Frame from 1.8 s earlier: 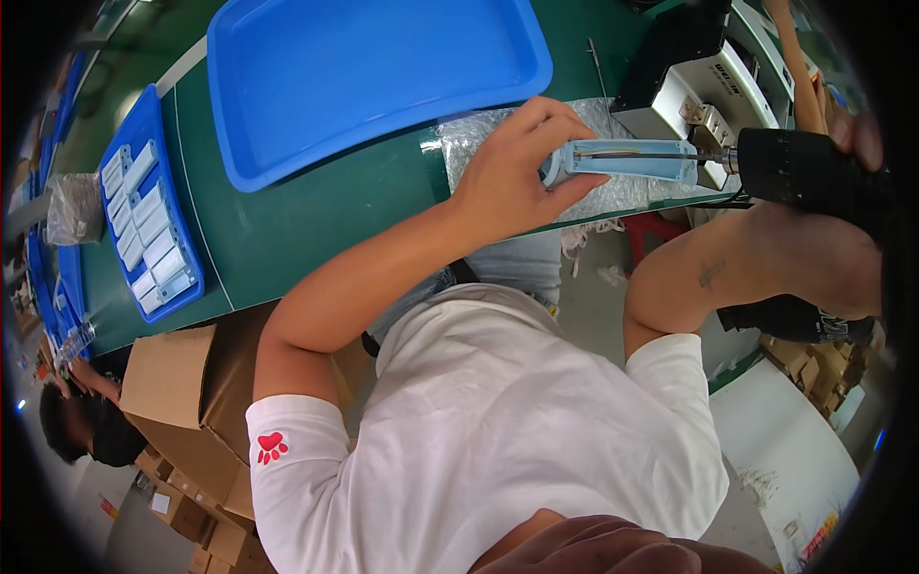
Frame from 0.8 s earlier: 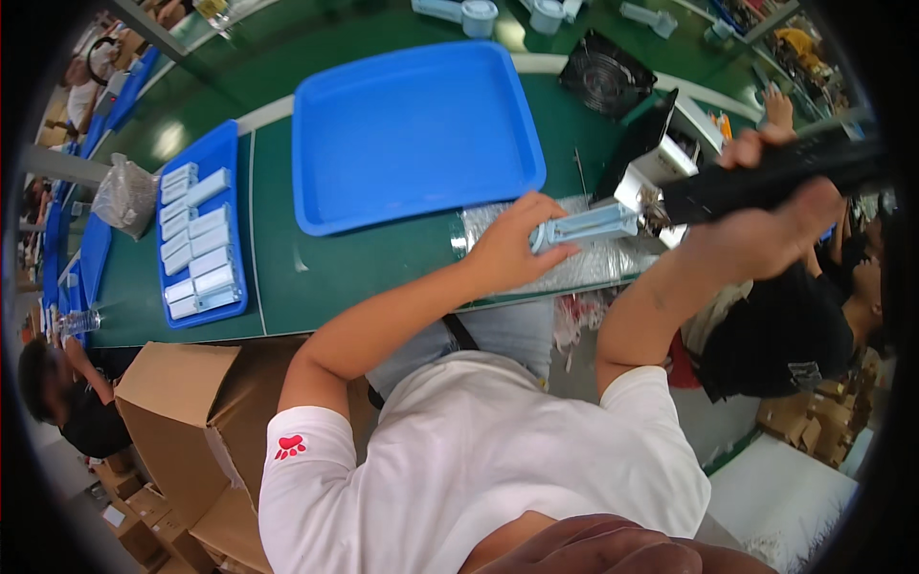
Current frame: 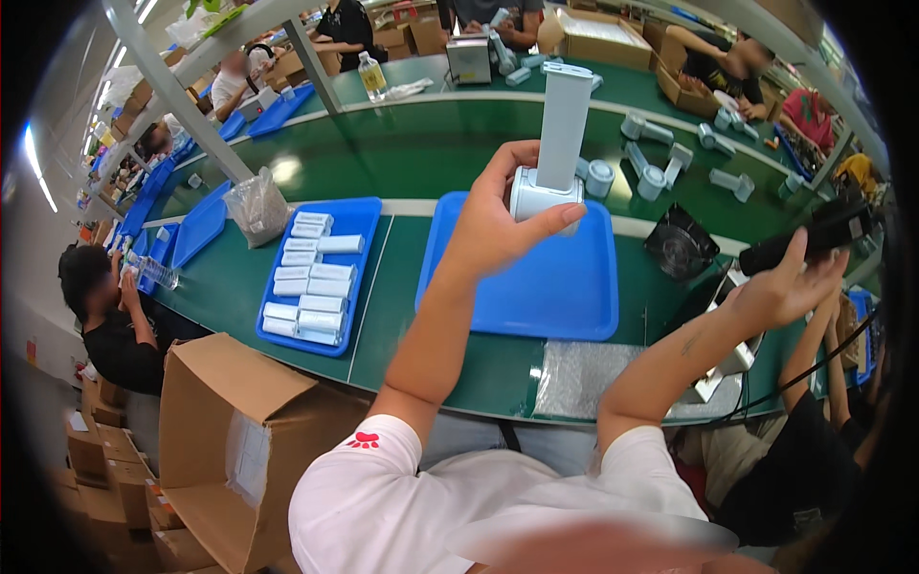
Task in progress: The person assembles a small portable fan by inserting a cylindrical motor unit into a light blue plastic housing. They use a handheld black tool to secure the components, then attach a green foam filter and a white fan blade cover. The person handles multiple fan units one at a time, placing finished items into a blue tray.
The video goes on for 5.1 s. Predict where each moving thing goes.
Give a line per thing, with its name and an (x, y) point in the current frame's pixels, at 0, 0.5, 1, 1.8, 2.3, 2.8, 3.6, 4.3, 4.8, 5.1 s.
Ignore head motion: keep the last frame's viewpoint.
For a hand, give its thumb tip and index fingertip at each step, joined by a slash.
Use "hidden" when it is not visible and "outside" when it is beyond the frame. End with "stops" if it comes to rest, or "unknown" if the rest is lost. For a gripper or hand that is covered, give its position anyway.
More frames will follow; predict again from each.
light blue handheld fan: (557, 155) (583, 174) (583, 178) (587, 182) (589, 185) (587, 185) (597, 192) stops
left hand: (578, 213)/(551, 158) (583, 245)/(559, 153) (591, 245)/(563, 154) (598, 250)/(567, 160) (601, 254)/(569, 163) (597, 255)/(569, 164) (603, 268)/(572, 178) (601, 266)/(575, 181) (588, 260)/(574, 173) (600, 265)/(574, 176)
right hand: (803, 231)/(841, 249) (572, 193)/(628, 122) (614, 179)/(619, 127) (604, 187)/(617, 133) (607, 190)/(620, 135) (605, 191)/(621, 134) (617, 178)/(626, 138) (651, 170)/(600, 149) (613, 201)/(612, 144) (610, 201)/(613, 145)

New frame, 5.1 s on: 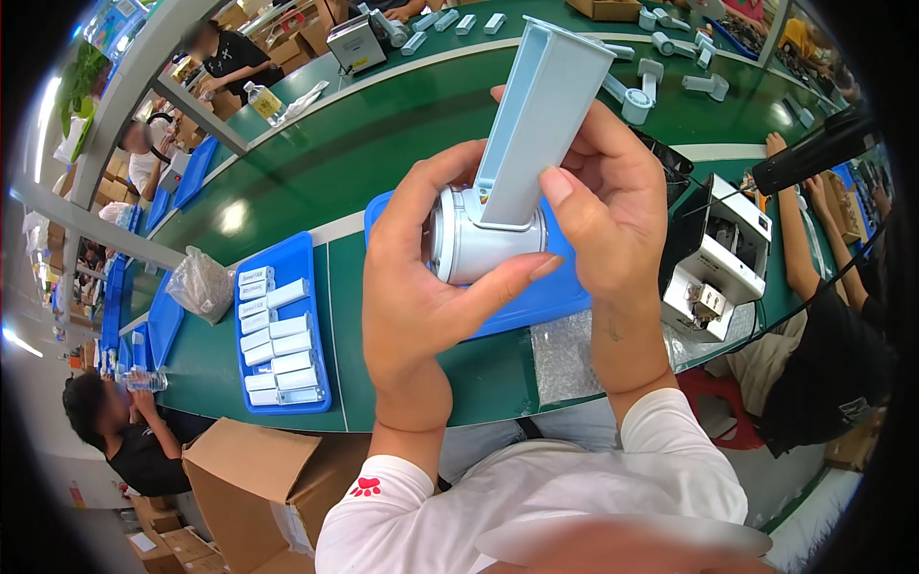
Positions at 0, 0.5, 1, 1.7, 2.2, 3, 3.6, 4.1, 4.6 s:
light blue handheld fan: (517, 168) (519, 165) (521, 169) (521, 172) (518, 172) (423, 153) (453, 150) (485, 158) (538, 143)
left hand: (555, 265)/(485, 152) (554, 263)/(485, 152) (556, 266)/(484, 156) (556, 271)/(484, 156) (556, 270)/(483, 158) (352, 150)/(490, 108) (384, 143)/(504, 115) (398, 141)/(521, 130) (554, 209)/(462, 95)

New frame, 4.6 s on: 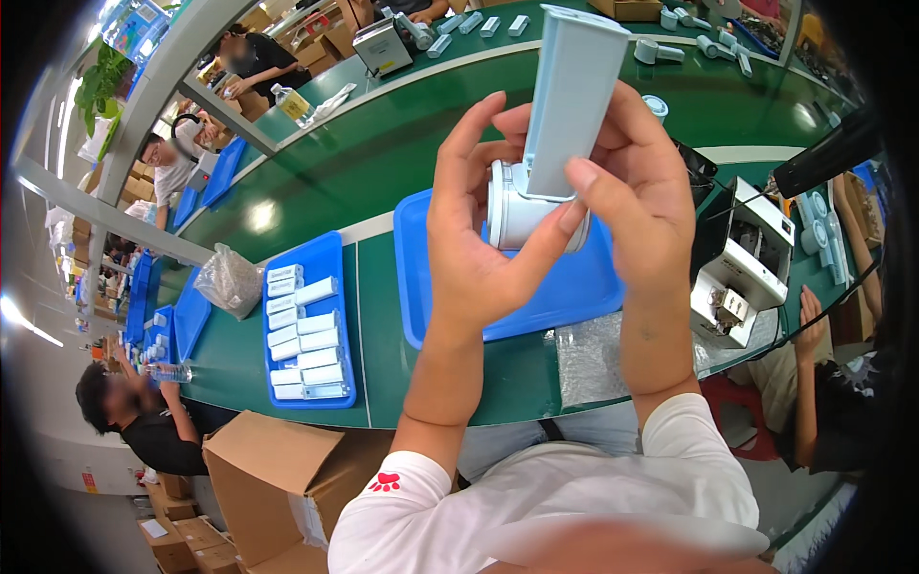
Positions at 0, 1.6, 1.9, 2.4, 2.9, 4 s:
light blue handheld fan: (560, 146) (588, 142) (586, 147) (457, 132) (251, 219) (428, 126)
green and white buffing block: hidden hidden hidden hidden outside (526, 139)
left hand: (576, 211)/(485, 101) (599, 228)/(518, 109) (606, 229)/(522, 108) (501, 180)/(423, 114) (266, 238)/(257, 205) (468, 161)/(420, 114)
right hand: (573, 160)/(553, 71) (602, 160)/(567, 92) (614, 156)/(573, 103) (509, 85)/(468, 26) (206, 8)/outside (532, 167)/(528, 104)

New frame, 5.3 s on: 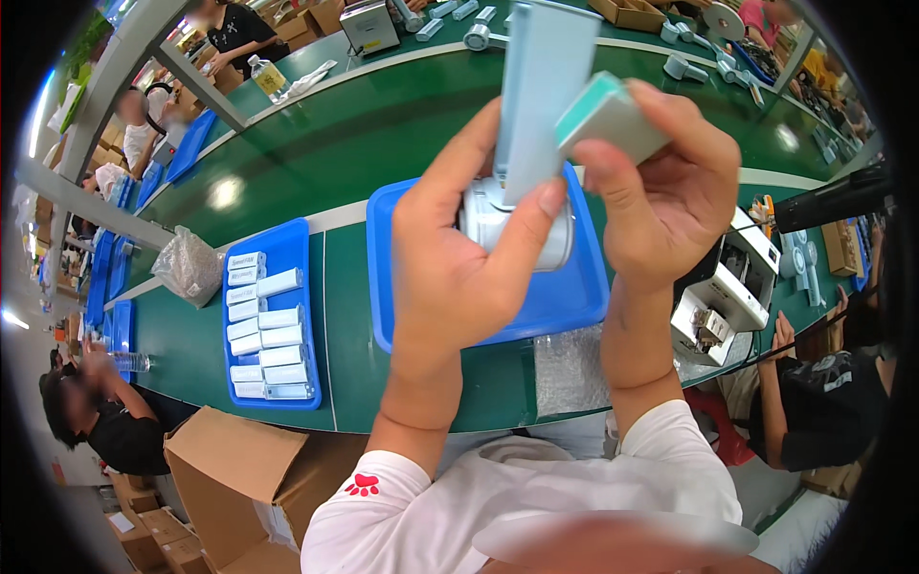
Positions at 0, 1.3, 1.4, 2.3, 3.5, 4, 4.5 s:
light blue handheld fan: (534, 143) (537, 147) (539, 148) (588, 169) (529, 143) (508, 164) (453, 174)
green and white buffing block: (612, 121) (601, 117) (611, 113) (737, 118) (568, 138) (649, 132) (710, 132)
left hand: (550, 189)/(512, 101) (551, 188)/(529, 107) (556, 190)/(531, 106) (596, 222)/(569, 130) (554, 194)/(536, 115) (526, 205)/(496, 120) (479, 188)/(430, 121)
right hand: (563, 162)/(639, 90) (567, 145)/(624, 90) (573, 135)/(639, 89) (753, 156)/(771, 110) (566, 149)/(599, 84) (542, 146)/(604, 88) (524, 170)/(583, 97)

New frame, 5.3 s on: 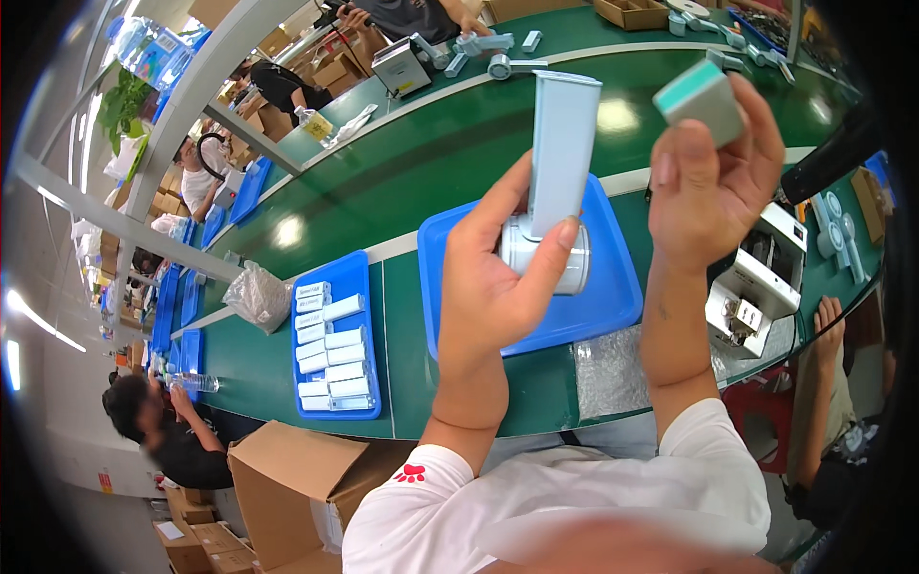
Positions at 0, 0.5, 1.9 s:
light blue handheld fan: (556, 189) (539, 180) (325, 228)
green and white buffing block: (699, 103) (651, 93) (631, 230)
left hand: (571, 230)/(545, 156) (557, 220)/(528, 146) (357, 250)/(312, 191)
right hand: (678, 124)/(736, 73) (637, 115)/(669, 49) (660, 211)/(672, 186)

